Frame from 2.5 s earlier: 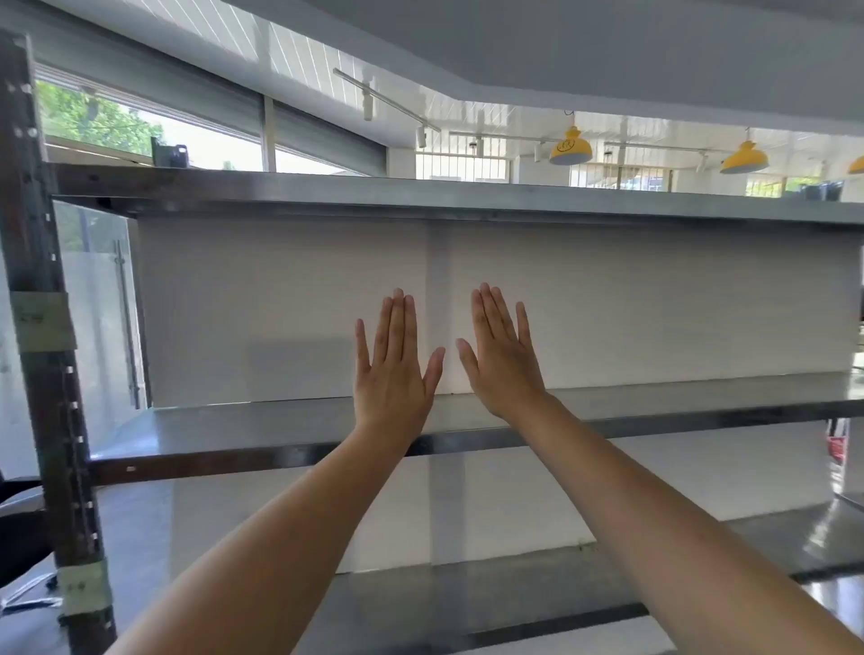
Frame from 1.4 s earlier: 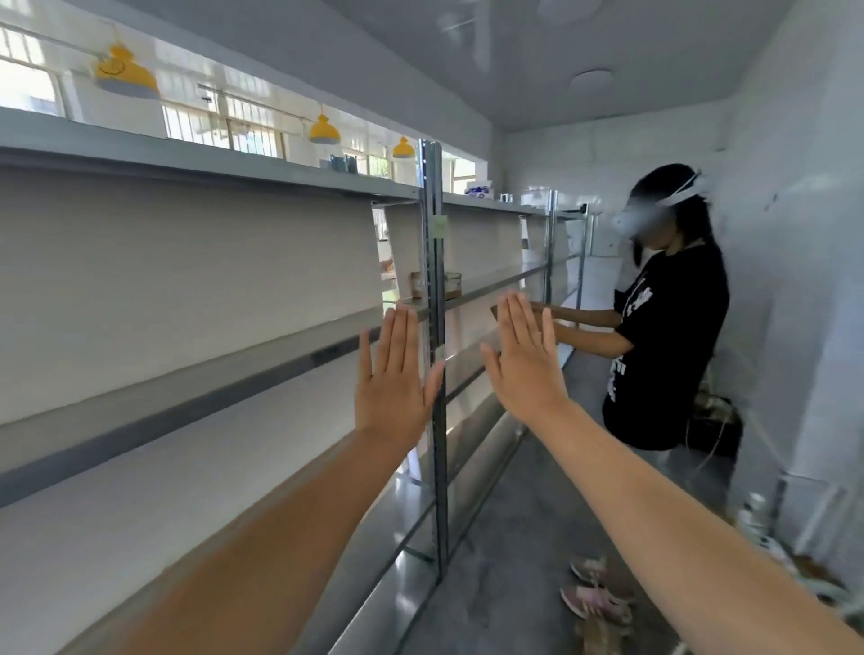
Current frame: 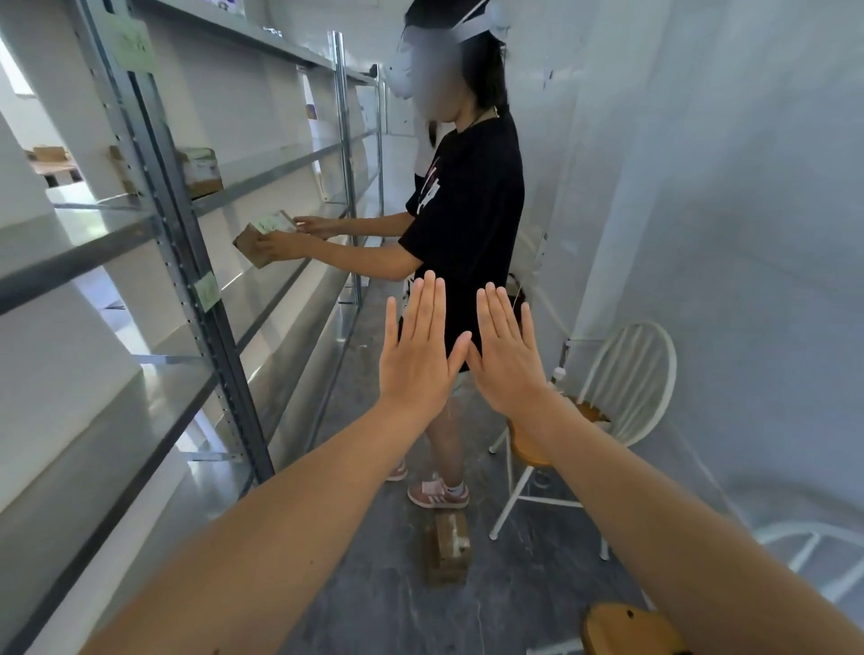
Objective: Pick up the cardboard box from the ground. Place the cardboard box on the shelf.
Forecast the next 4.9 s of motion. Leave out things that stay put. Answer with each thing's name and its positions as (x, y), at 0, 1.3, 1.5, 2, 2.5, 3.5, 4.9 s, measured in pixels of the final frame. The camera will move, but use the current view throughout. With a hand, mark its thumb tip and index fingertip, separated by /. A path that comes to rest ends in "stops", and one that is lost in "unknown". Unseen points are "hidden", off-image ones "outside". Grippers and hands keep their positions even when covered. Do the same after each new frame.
small cardboard box with green note and shipping label: (450, 537) (450, 537) (450, 537) (450, 537) (450, 537) (450, 532) (367, 338)
left hand: (463, 332)/(432, 284) (499, 320)/(482, 294) (500, 329)/(483, 306) (484, 388)/(469, 376) (469, 491)/(458, 477) (438, 532)/(440, 539) (345, 340)/(331, 337)
right hand: (469, 335)/(485, 293) (502, 320)/(513, 296) (503, 330)/(511, 309) (488, 392)/(494, 375) (474, 490)/(479, 476) (460, 525)/(468, 532) (380, 330)/(369, 336)

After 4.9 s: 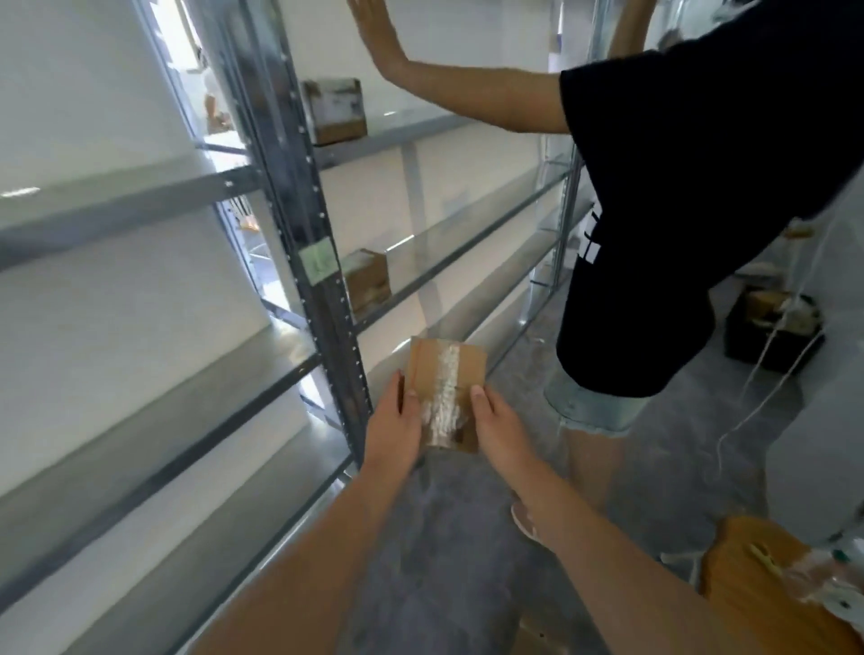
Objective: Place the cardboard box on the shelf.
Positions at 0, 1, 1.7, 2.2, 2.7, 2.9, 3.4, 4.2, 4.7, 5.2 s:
small cardboard box with green note and shipping label: (445, 393) outside outside outside outside outside outside outside outside outside
left hand: (410, 386)/(402, 369) outside outside outside outside outside outside outside outside outside
right hand: (473, 386)/(458, 385) (61, 262)/(91, 244) (11, 168)/outside outside outside outside outside outside outside outside

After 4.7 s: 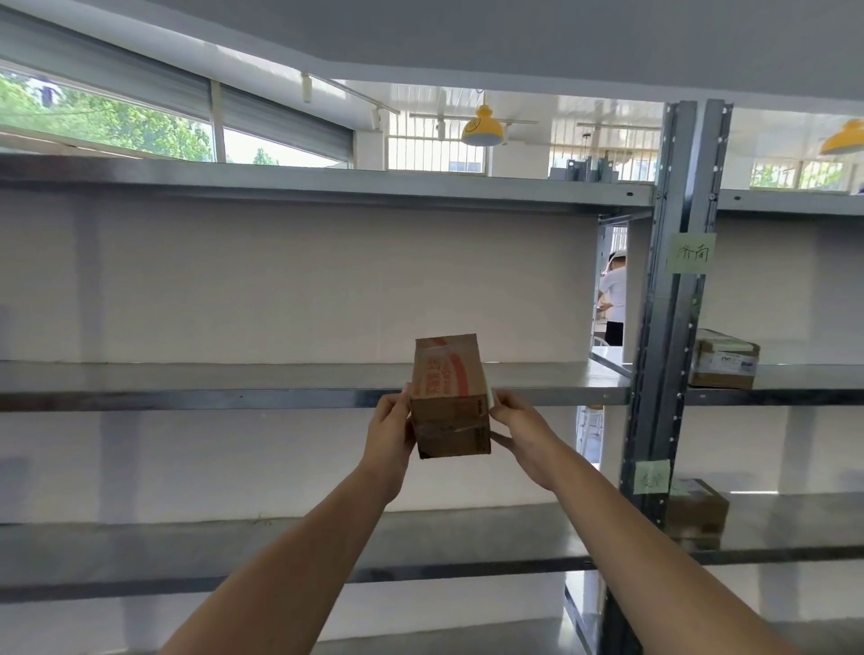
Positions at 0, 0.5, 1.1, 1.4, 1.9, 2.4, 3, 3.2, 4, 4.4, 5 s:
small cardboard box with green note and shipping label: (450, 396) (444, 401) (444, 397) (444, 404) (438, 413) (442, 415) (456, 401) (452, 407) (462, 420) (465, 436) (449, 412)
left hand: (409, 392)/(421, 401) (404, 403)/(420, 392) (416, 415)/(400, 389) (437, 421)/(423, 398) (392, 401)/(401, 406) (400, 412)/(410, 407) (413, 426)/(420, 402) (407, 430)/(417, 404) (411, 409)/(422, 417) (445, 457)/(418, 396) (450, 450)/(411, 409)
right hand: (482, 400)/(476, 394) (477, 422)/(475, 395) (490, 402)/(470, 402) (468, 399)/(469, 402) (468, 409)/(476, 396) (483, 403)/(462, 412) (502, 386)/(469, 394) (496, 388)/(470, 383) (497, 412)/(482, 405) (515, 414)/(490, 415) (502, 407)/(482, 408)

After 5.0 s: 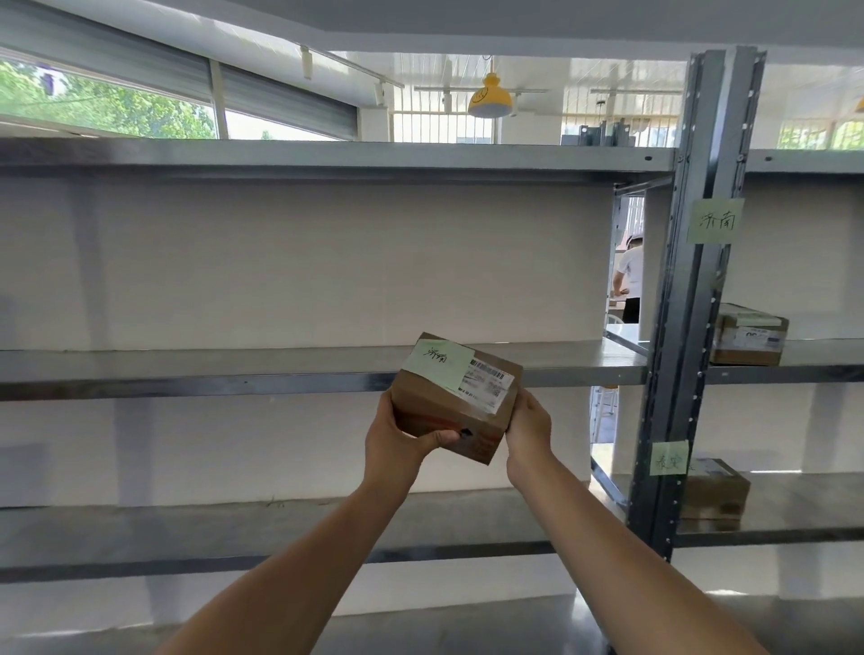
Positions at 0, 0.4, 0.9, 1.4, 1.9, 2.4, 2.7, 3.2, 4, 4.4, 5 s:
small cardboard box with green note and shipping label: (455, 396) (433, 408) (343, 409) (136, 447) outside outside outside outside outside outside outside
left hand: (456, 435)/(415, 393) (380, 394)/(391, 407) (283, 423)/(298, 399) (52, 482)/(71, 451) outside outside outside outside outside outside outside
right hand: (511, 390)/(489, 390) (488, 396)/(471, 394) (391, 387)/(367, 392) (192, 407)/(159, 424) outside outside outside outside outside outside outside

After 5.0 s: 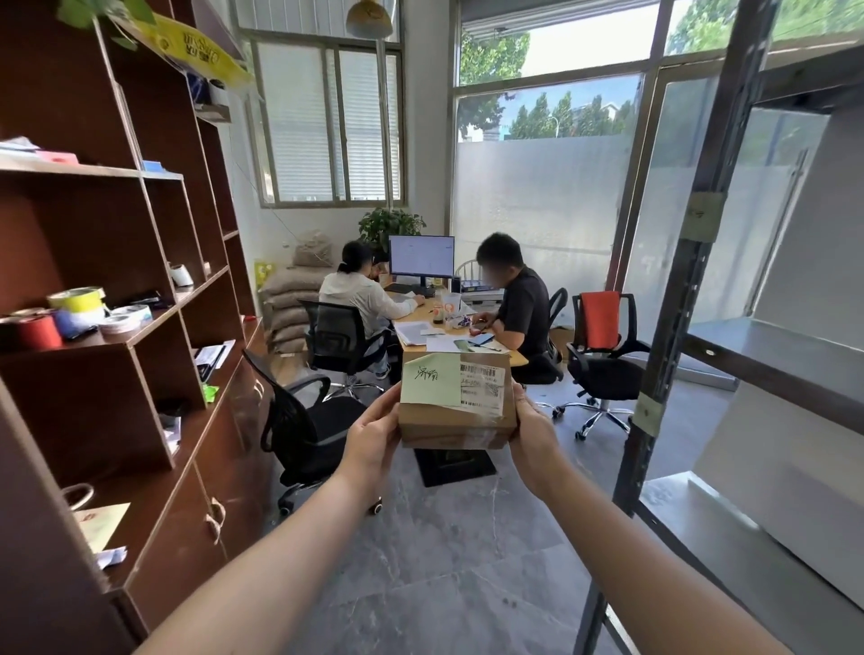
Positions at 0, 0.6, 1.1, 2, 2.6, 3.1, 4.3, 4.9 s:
small cardboard box with green note and shipping label: (456, 400) (481, 363) (484, 364) (427, 333) (423, 335) (452, 322) (550, 354) (584, 410)
left hand: (405, 408)/(409, 386) (439, 370)/(440, 352) (444, 372)/(445, 354) (393, 340)/(399, 326) (392, 341)/(399, 330) (423, 325)/(431, 315) (529, 347)/(542, 347) (566, 402)/(584, 397)
right hand: (514, 392)/(494, 382) (525, 353)/(509, 350) (525, 357)/(509, 351) (465, 328)/(456, 324) (457, 334)/(450, 330) (483, 321)/(477, 317) (587, 366)/(587, 360) (612, 448)/(624, 428)

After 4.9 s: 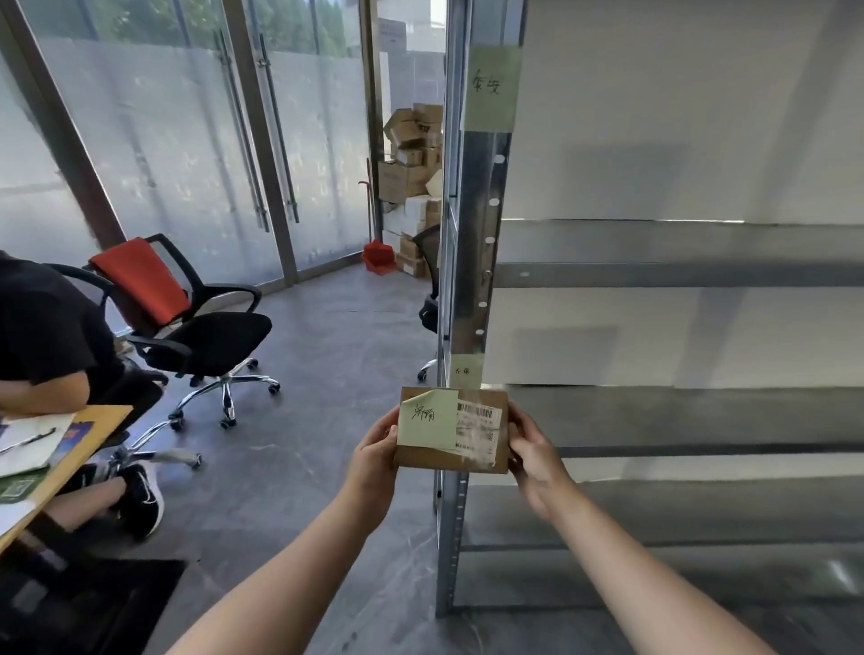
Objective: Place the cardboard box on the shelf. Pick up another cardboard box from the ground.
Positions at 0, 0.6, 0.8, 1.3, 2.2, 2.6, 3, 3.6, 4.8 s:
small cardboard box with green note and shipping label: (452, 429) (494, 447) (502, 443) (555, 434) (561, 406) (547, 406) stops
left hand: (400, 435)/(410, 410) (450, 457)/(451, 434) (459, 453)/(460, 430) (508, 441)/(510, 418) (521, 408)/(524, 402) (512, 403)/(510, 401) (513, 409)/(515, 398) (509, 391)/(505, 379) outside
right hand: (507, 440)/(495, 408) (542, 448)/(532, 420) (549, 447)/(542, 415) (605, 441)/(598, 405) (602, 401)/(596, 393) (584, 398)/(574, 390) (580, 399)/(570, 393) (612, 372)/(608, 372) outside

